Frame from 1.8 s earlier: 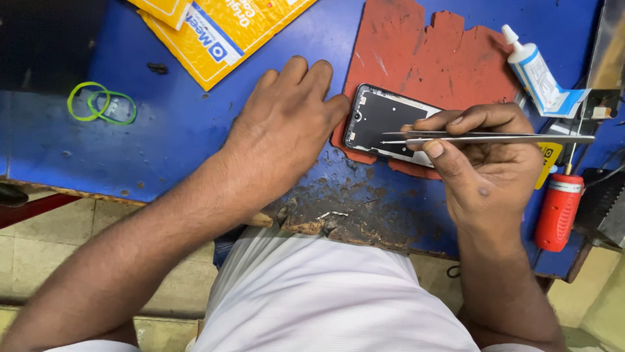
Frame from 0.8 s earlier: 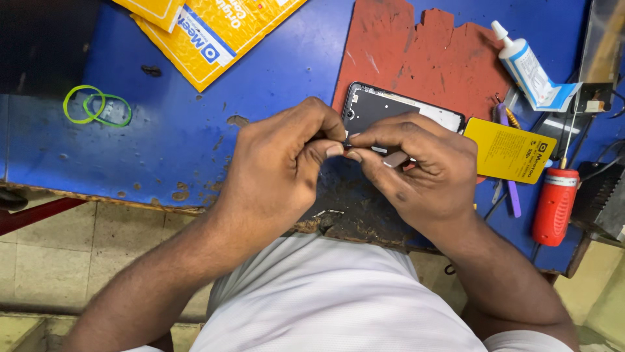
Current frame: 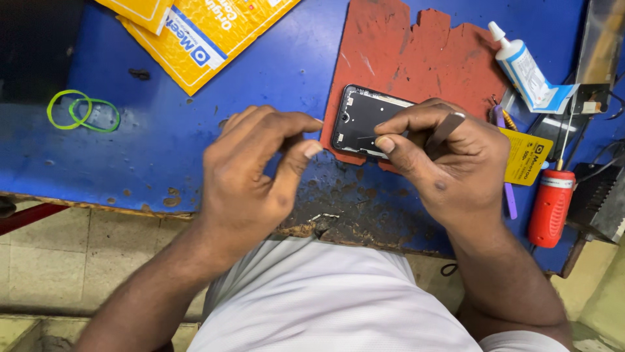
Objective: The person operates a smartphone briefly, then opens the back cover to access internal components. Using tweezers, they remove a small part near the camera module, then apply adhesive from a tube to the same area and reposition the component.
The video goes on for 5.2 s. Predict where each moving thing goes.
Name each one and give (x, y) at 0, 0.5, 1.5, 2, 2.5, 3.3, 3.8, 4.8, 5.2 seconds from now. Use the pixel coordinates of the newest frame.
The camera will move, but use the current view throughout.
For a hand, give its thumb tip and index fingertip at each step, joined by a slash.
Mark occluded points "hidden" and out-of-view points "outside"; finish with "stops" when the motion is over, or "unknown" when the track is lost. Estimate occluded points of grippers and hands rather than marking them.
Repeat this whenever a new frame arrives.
metal tweezers: (444, 129) (443, 143) (422, 173) (423, 154) (423, 124) (369, 108) (364, 113) (359, 115) (436, 104)
tiny thin black mesh strip: (367, 137) (363, 143) (362, 153) (363, 152) (364, 141) hidden hidden hidden hidden
left hand: (316, 143)/(311, 130) (342, 152)/(340, 138) (349, 147)/(349, 134) (354, 160)/(342, 118) (329, 160)/(320, 126) (328, 173)/(331, 142) (331, 173)/(332, 145) (328, 171)/(336, 133) (331, 170)/(335, 132)
right hand: (385, 136)/(389, 131) (381, 141)/(388, 130) (364, 158)/(379, 141) (379, 155)/(377, 135) (383, 132)/(380, 121) (369, 112)/(346, 101) (365, 118)/(341, 105) (359, 123)/(338, 106) (410, 96)/(389, 69)

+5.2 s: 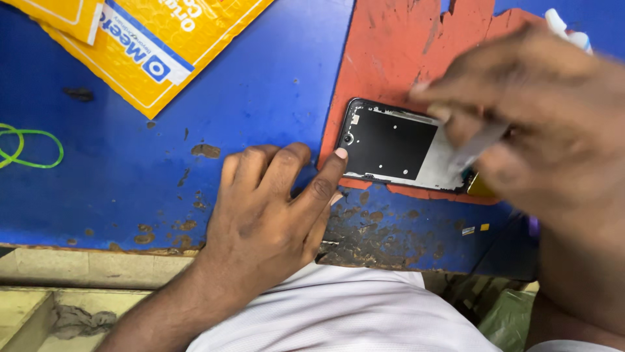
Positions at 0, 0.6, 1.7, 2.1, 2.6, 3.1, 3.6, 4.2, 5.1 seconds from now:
metal tweezers: (483, 142) (383, 183) (480, 196) (464, 184) (456, 181) (456, 180) (456, 178) (464, 186) (454, 183)
right hand: (446, 119)/(424, 85) (380, 170)/(353, 131) (408, 178)/(424, 165) (394, 161)/(413, 153) (389, 154)/(407, 144) (392, 151)/(409, 144) (393, 150)/(409, 143) (392, 162)/(411, 155) (387, 159)/(405, 152)

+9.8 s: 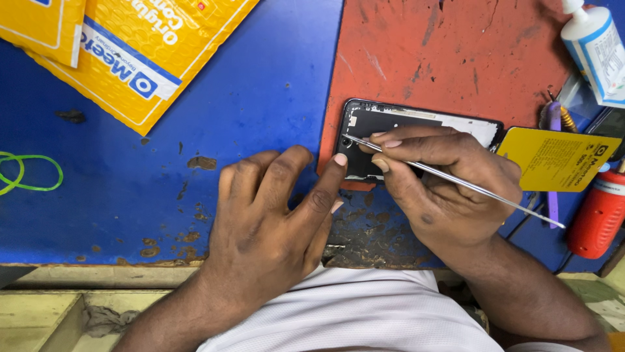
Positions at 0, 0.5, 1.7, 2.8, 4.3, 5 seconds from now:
metal tweezers: (453, 179) (453, 181) outside (471, 49) stops
blue and white glue tube: (600, 56) (600, 56) (600, 56) (396, 259) (503, 194) (423, 140)
white glue tube cap: (571, 6) (571, 6) (571, 6) (342, 273) (253, 247) hidden
left hand: (326, 204)/(339, 161) (323, 211)/(334, 175) (273, 195)/(305, 175) (388, 315)/(399, 282) (251, 209)/(266, 206) (354, 192)/(371, 144)
right hand: (384, 154)/(399, 145) (383, 156)/(397, 146) outside (435, 279)/(443, 265) (495, 237)/(513, 181) (410, 151)/(433, 120)

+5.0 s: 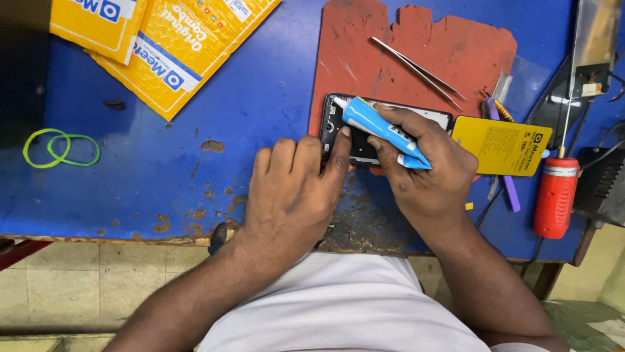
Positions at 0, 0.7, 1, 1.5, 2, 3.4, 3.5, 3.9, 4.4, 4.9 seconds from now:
blue and white glue tube: (383, 129) (380, 129) (380, 130) (382, 132) (391, 136) (443, 143) (448, 143) (465, 144) (481, 145) (489, 145)
left hand: (336, 173)/(343, 132) (344, 171)/(343, 130) (346, 174)/(344, 133) (342, 174)/(344, 131) (342, 174)/(345, 133) (341, 171)/(350, 132) (342, 172)/(352, 130) (346, 174)/(352, 132) stops
right hand: (373, 136)/(384, 110) (369, 136)/(382, 109) (370, 135)/(383, 108) (376, 136)/(388, 113) (383, 137)/(397, 114) (437, 150)/(451, 129) (443, 147)/(455, 125) (457, 146)/(472, 126) (476, 150)/(488, 132) (486, 151)/(500, 139)

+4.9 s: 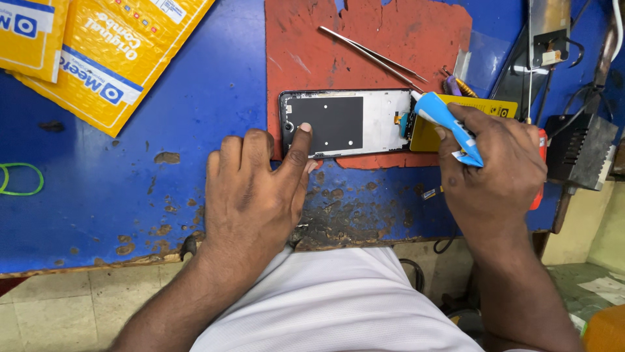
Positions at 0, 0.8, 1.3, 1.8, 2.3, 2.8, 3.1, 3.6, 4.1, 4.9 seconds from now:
blue and white glue tube: (448, 124) (441, 135) (338, 122) (335, 124) (337, 130) (337, 136) (338, 139) (339, 144) stops
left hand: (311, 171)/(307, 130) (309, 176)/(303, 129) (287, 167)/(269, 131) (288, 168)/(270, 131) (288, 169)/(270, 133) (288, 168)/(271, 134) (289, 168)/(271, 135) (288, 169)/(270, 135) (286, 175)/(284, 142) (287, 171)/(279, 138)
right hand: (447, 130)/(458, 117) (419, 130)/(435, 112) (331, 126)/(335, 104) (328, 129)/(332, 107) (330, 136)/(333, 111) (329, 139)/(333, 115) (329, 139)/(335, 118) (337, 145)/(336, 123) stops

